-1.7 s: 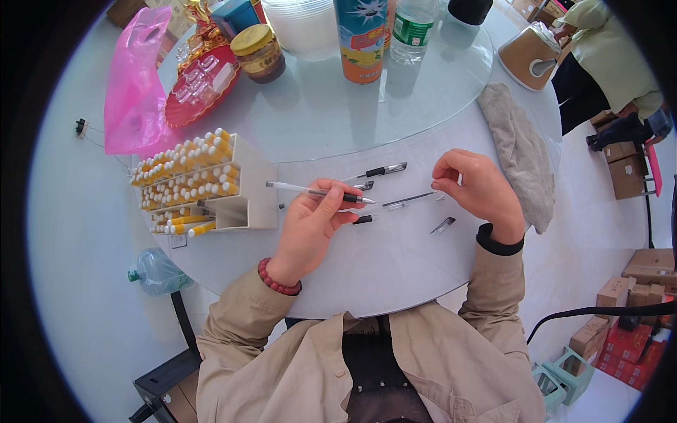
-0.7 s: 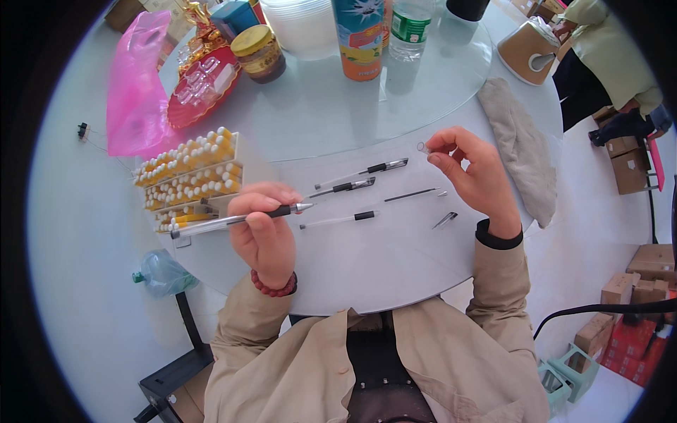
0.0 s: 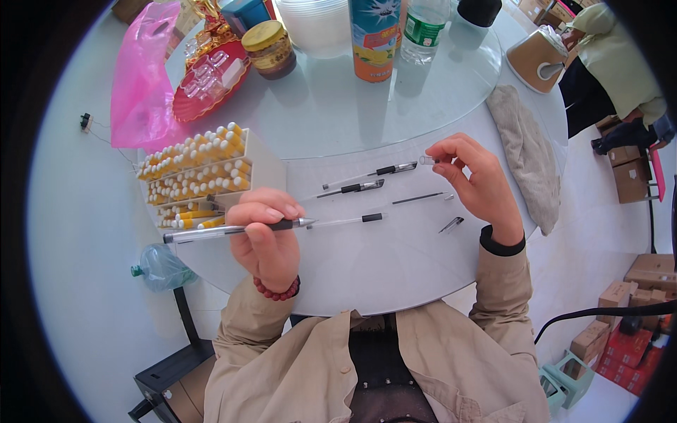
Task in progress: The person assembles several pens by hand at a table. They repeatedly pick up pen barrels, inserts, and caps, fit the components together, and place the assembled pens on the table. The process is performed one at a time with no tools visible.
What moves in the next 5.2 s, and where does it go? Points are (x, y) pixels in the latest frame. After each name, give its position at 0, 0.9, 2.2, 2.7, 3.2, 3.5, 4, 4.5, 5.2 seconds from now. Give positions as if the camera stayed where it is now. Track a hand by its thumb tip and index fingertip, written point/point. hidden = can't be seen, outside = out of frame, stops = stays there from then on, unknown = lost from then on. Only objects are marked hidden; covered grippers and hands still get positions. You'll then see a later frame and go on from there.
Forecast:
clear gel pen with black grip: (239, 229) (329, 192) (336, 196) (339, 197) (337, 201) (328, 201) (200, 225) (232, 207) (232, 207)
clear pen cap: (427, 160) (420, 168) (400, 195) (397, 197) (392, 200) (385, 201) (251, 209) hidden hidden
left hand: (250, 238)/(272, 215) (351, 199)/(358, 189) (355, 199)/(365, 185) (357, 199)/(368, 186) (358, 202)/(368, 189) (353, 202)/(360, 189) (229, 214)/(177, 196) (205, 205)/(144, 200) (338, 188)/(341, 181)
right hand: (438, 165)/(435, 155) (435, 178)/(421, 164) (411, 201)/(405, 192) (409, 202)/(402, 196) (403, 204)/(399, 199) (399, 207)/(394, 195) (394, 202)/(391, 188) (403, 189)/(401, 179) (442, 158)/(442, 154)

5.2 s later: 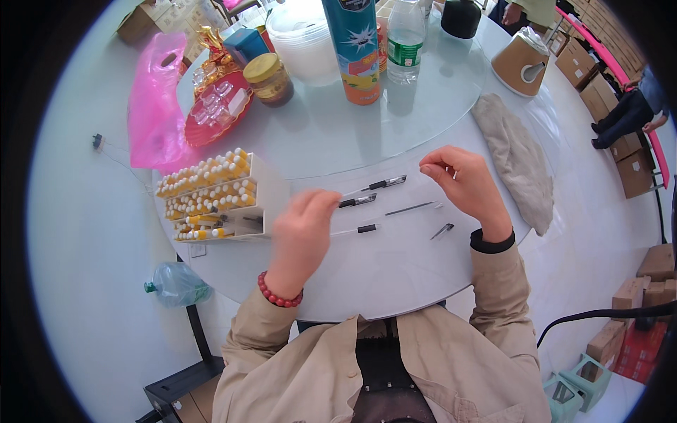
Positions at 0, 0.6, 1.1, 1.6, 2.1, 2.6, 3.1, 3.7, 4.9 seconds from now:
clear pen barrel with black grip: (345, 232) (357, 232) (356, 227) (352, 231) (347, 227) (340, 223) (344, 221) (350, 229) (348, 252)
black ink refill: (408, 208) (408, 208) (408, 208) (408, 208) (408, 208) (408, 208) (405, 214) (409, 166) (389, 197)
left hand: (333, 203)/(335, 196) (358, 242)/(353, 230) (359, 230)/(356, 222) (351, 213)/(366, 205) (351, 207)/(369, 207) (337, 197)/(362, 202) (341, 198)/(362, 192) (353, 210)/(372, 206) (367, 224)/(375, 228)
right hand: (428, 170)/(428, 166) (445, 211)/(443, 202) (444, 217)/(445, 207) (444, 213)/(445, 204) (443, 213)/(442, 205) (434, 198)/(433, 194) (431, 200)/(427, 196) (443, 156)/(445, 152) (429, 178)/(421, 175)

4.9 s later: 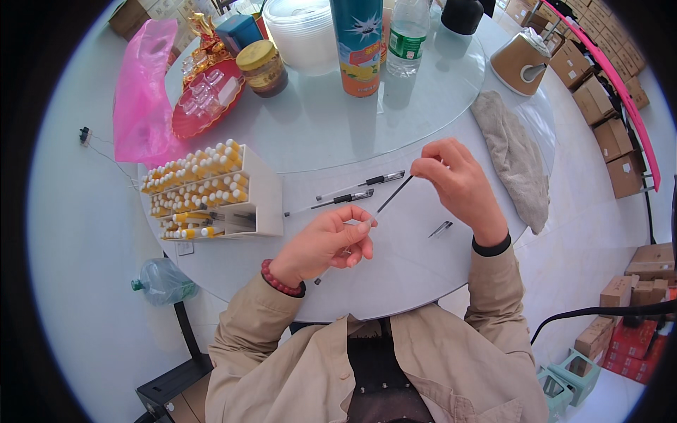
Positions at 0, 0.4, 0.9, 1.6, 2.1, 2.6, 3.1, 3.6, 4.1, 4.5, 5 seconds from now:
black ink refill: (395, 195) (360, 224) hidden hidden hidden hidden hidden hidden hidden hidden hidden
silver pen tip cone: hidden (402, 178) (400, 181) (374, 209) (382, 191) (377, 205) (375, 210) (376, 210) (376, 211) stops
left hand: (365, 221)/(372, 225) (356, 210)/(371, 220) (350, 202)/(371, 215) (362, 212)/(372, 222) (365, 221)/(392, 228) (363, 220)/(390, 226) (363, 222)/(390, 232) (365, 225)/(386, 235) stops
right hand: (429, 175)/(421, 172) (410, 183)/(404, 174) (408, 175)/(397, 168) (379, 210)/(373, 195) (389, 187)/(382, 186) (383, 202)/(375, 200) (380, 212)/(370, 211) (378, 214)/(368, 208) (381, 214)/(372, 214) stops

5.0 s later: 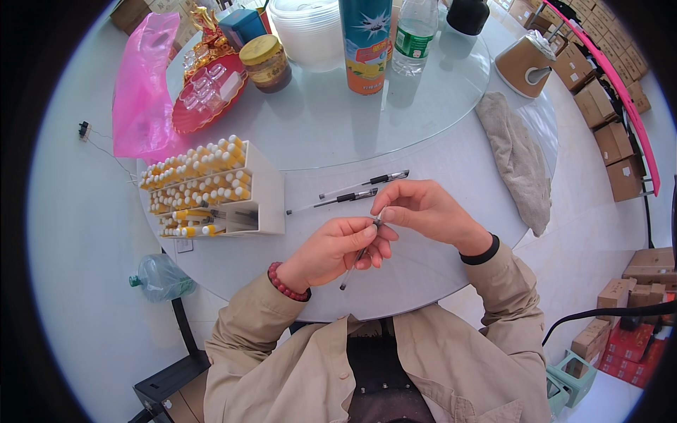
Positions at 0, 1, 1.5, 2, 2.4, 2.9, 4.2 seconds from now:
clear pen barrel with black grip: (361, 252) (362, 254) (363, 253) (361, 249) (356, 236) (357, 233) (366, 249)
silver pen tip cone: (380, 216) (380, 219) (380, 220) (380, 221) (376, 199) (374, 194) hidden
clear pen cap with black clip: (436, 234) (436, 234) (436, 234) (436, 234) (436, 234) (442, 220) (396, 218)
left hand: (370, 225)/(390, 239) (372, 226)/(384, 245) (376, 228)/(384, 245) (378, 230)/(383, 245) (365, 212)/(386, 216) (358, 213)/(379, 205) (381, 231)/(387, 240)
right hand: (384, 214)/(376, 211) (383, 216)/(378, 214) (383, 218)/(383, 216) (383, 221)/(385, 216) (442, 241)/(438, 218) (449, 235)/(448, 220) (406, 223)/(397, 212)

